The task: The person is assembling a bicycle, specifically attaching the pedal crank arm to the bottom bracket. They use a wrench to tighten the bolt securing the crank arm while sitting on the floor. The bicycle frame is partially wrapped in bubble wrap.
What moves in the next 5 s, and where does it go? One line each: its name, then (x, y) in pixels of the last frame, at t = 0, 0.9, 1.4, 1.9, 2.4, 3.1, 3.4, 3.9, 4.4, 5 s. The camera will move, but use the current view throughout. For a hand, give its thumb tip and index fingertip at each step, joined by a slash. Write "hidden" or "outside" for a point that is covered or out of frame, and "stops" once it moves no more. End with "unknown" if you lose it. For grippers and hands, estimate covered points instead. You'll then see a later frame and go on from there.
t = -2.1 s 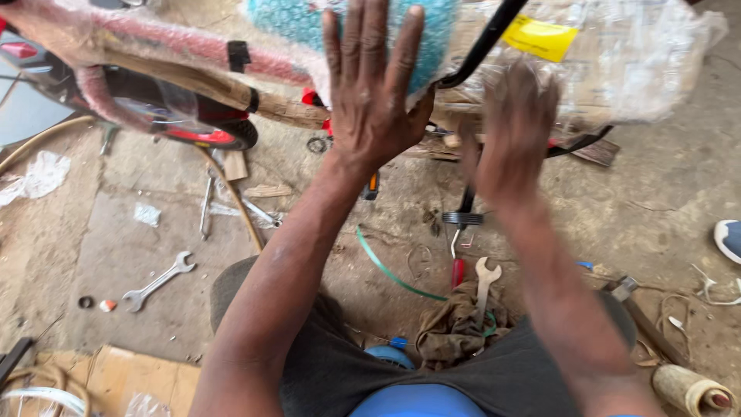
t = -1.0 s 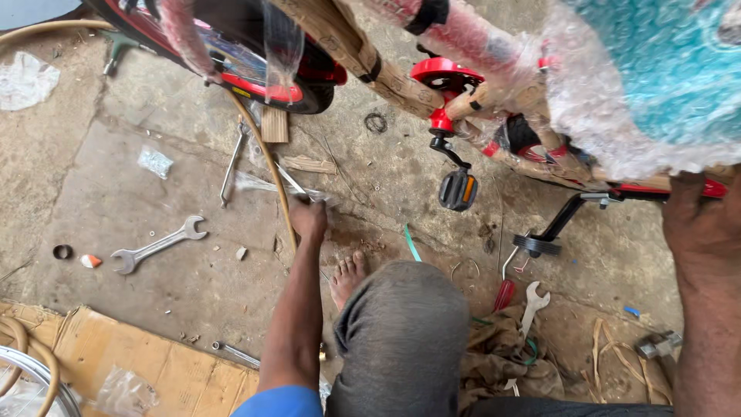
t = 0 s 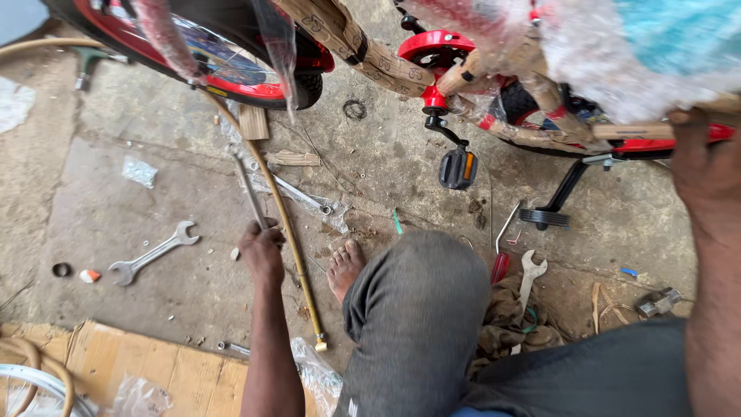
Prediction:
silver ring spanner: (251, 195) (446, 235) stops
long silver ring spanner: (300, 193) (301, 201) (598, 276) (537, 251) (589, 183) (594, 188) (647, 196) (630, 201) (622, 202) (602, 186)
red child's bicycle in bubble wrap: hidden (551, 67) (614, 118) (591, 132) (606, 105) (601, 90) (600, 74) (614, 90) (633, 95) (642, 96)
left hand: (272, 221)/(274, 216) (318, 201)/(301, 200) (551, 248)/(545, 226) outside outside outside outside outside outside outside

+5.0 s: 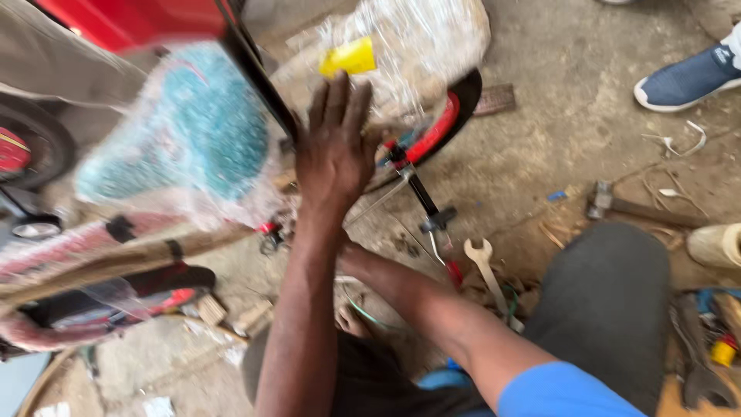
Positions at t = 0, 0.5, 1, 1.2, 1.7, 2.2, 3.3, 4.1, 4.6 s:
long silver ring spanner: (373, 205) (392, 195) (390, 201) (383, 211) (451, 181) (443, 171) (425, 211) (398, 247) (398, 247)
left hand: (380, 137)/(366, 91) (390, 141)/(361, 100) (389, 138)/(365, 91) (389, 136)/(362, 96) (396, 136)/(358, 92) (403, 131)/(359, 86) (393, 130)/(364, 90) stops
right hand: (295, 254)/(287, 244) (310, 254)/(303, 245) (375, 227)/(380, 219) (393, 206)/(392, 205) (427, 193)/(427, 186) (459, 166)/(486, 172) (408, 184)/(412, 187) (421, 180)/(420, 179) (423, 185)/(424, 176)

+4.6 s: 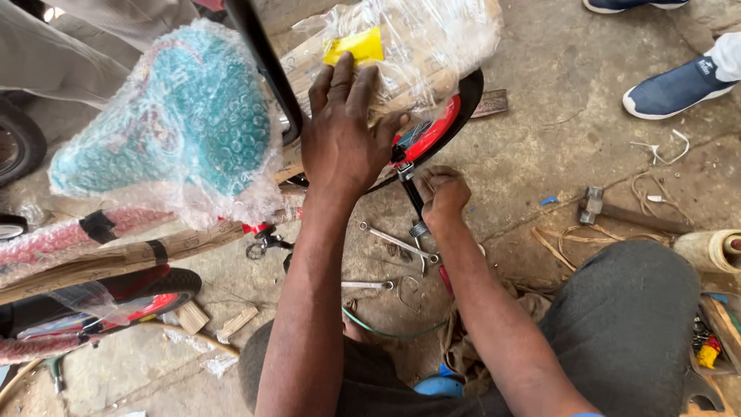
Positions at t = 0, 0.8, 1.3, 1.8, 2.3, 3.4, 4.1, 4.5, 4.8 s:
long silver ring spanner: (398, 242) (398, 242) (398, 242) (398, 242) (398, 242) (398, 242) (394, 244) (418, 239) (470, 173)
black training wheel with arm: (418, 213) (418, 213) (418, 213) (424, 225) (469, 244) stops
flat metal plate with hole: hidden (408, 179) (408, 179) (408, 175) (465, 182) (488, 192) stops
small metal axle bracket: (405, 170) (405, 170) (405, 170) (405, 170) (405, 170) (407, 179) (431, 239) stops
small steel axle nut: (409, 177) (411, 180) (411, 191) hidden hidden (504, 205) stops
left hand: (401, 115)/(368, 67) (403, 115)/(369, 69) (400, 119)/(366, 72) (402, 120)/(368, 72) (405, 117)/(369, 69) (402, 117)/(366, 73) (405, 119)/(374, 65) (397, 132)/(374, 63) (383, 125)/(372, 62)
right hand: (422, 179)/(424, 170) (418, 174)/(412, 176) (414, 180)/(412, 175) (397, 182)/(401, 176) (459, 187)/(474, 187) (414, 174)/(410, 180) (404, 249)/(399, 238) (420, 247)/(419, 236) (458, 185)/(465, 177)

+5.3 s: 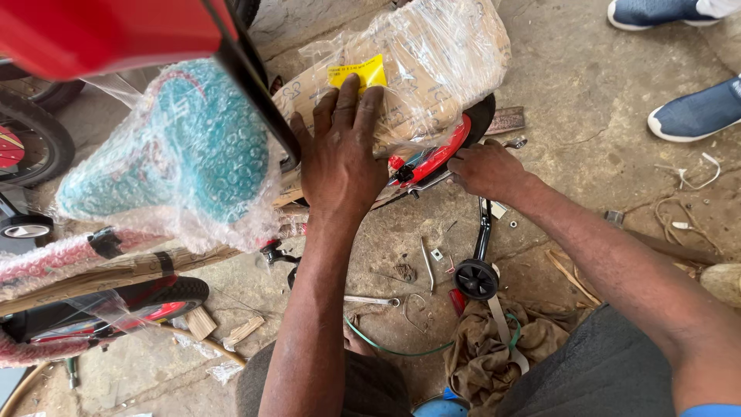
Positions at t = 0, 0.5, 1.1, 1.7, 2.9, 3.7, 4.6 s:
long silver ring spanner: (467, 167) (472, 187) (470, 190) (459, 172) (467, 163) (468, 188) hidden
red child's bicycle in bubble wrap: (243, 226) (237, 231) (241, 231) (242, 227) (244, 221) (256, 223) (259, 168)
left hand: (371, 150)/(374, 87) (362, 148)/(373, 87) (367, 149)/(373, 88) (359, 152)/(368, 96) (361, 144)/(373, 100) (373, 143)/(381, 104) (368, 134)/(370, 114)
right hand: (456, 180)/(457, 171) (476, 194)/(466, 187) (482, 196)/(469, 189) (468, 181)/(476, 167) (481, 174)/(483, 169) (432, 204)/(427, 199) (448, 175)/(442, 172)

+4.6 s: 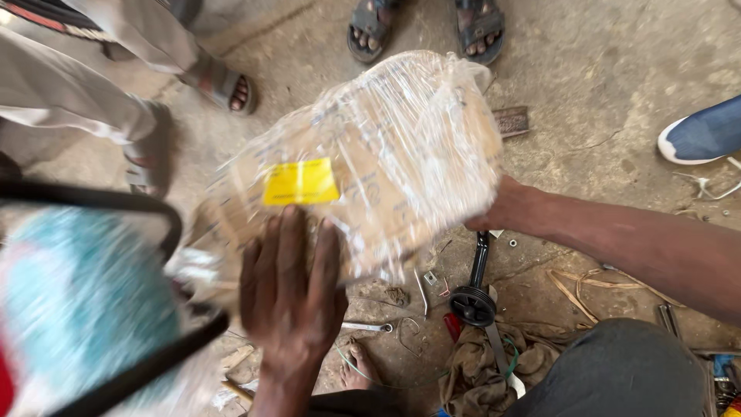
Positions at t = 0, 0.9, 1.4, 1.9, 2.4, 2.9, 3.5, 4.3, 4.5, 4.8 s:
long silver ring spanner: hidden (472, 263) (461, 261) (506, 356) stops
black training wheel with arm: (475, 290) (475, 290) (475, 290) (475, 290) (475, 290) (475, 290) (475, 290) (464, 279) (454, 282) (415, 271)
small metal axle bracket: (431, 278) (431, 278) (431, 278) (431, 278) (415, 237) (401, 223) (399, 222) (402, 217) stops
red child's bicycle in bubble wrap: (162, 347) (168, 370) (168, 373) (184, 356) (173, 359) (174, 366) (170, 372) (179, 367) stops
left hand: (327, 240)/(327, 218) (319, 234)/(320, 202) (313, 233)/(310, 204) (319, 236)/(317, 198) (322, 233)/(310, 201) (353, 239)/(311, 204) (340, 244)/(311, 211) (323, 237)/(315, 201) (316, 236)/(308, 201) (323, 236)/(309, 201)
right hand: (444, 206)/(438, 199) (581, 175)/(591, 173) (429, 208)/(440, 202) (439, 283)/(444, 276) (412, 249)/(416, 232) (409, 229)/(405, 219) (397, 230)/(405, 222) (463, 265)/(491, 252) (450, 272)/(474, 249) (412, 273)/(420, 246)

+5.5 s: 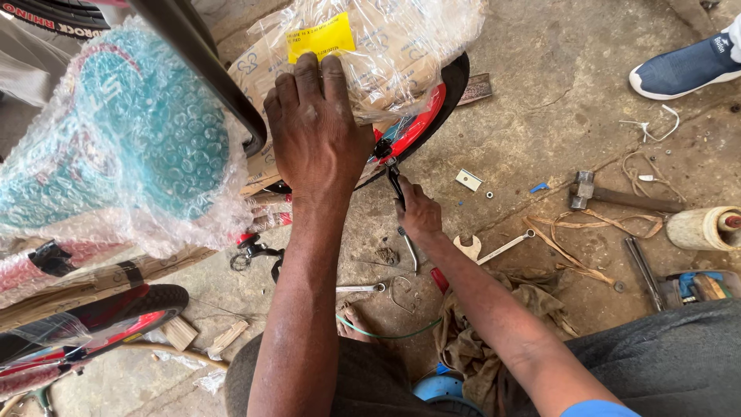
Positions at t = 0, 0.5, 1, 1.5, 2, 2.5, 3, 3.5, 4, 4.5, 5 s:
flat metal plate with hole: (468, 180) (466, 174) (401, 175) (396, 175) (395, 169) stops
small steel axle nut: (490, 195) (490, 195) (490, 195) (490, 195) (490, 195) (490, 195) (431, 182) (394, 179) stops
red child's bicycle in bubble wrap: (214, 226) (230, 207) (219, 222) (214, 227) (217, 226) (230, 227) (219, 233) (214, 226) (212, 227) (211, 228) (208, 234)
right hand: (397, 203)/(403, 175) (469, 180)/(471, 170) (405, 180)/(401, 161) (404, 176)/(402, 162) (388, 173)/(399, 161) (496, 199)/(498, 188) (428, 188)/(434, 178) (393, 180)/(400, 170) (397, 175)/(397, 173) (407, 171)/(398, 172) (414, 163)/(400, 164)

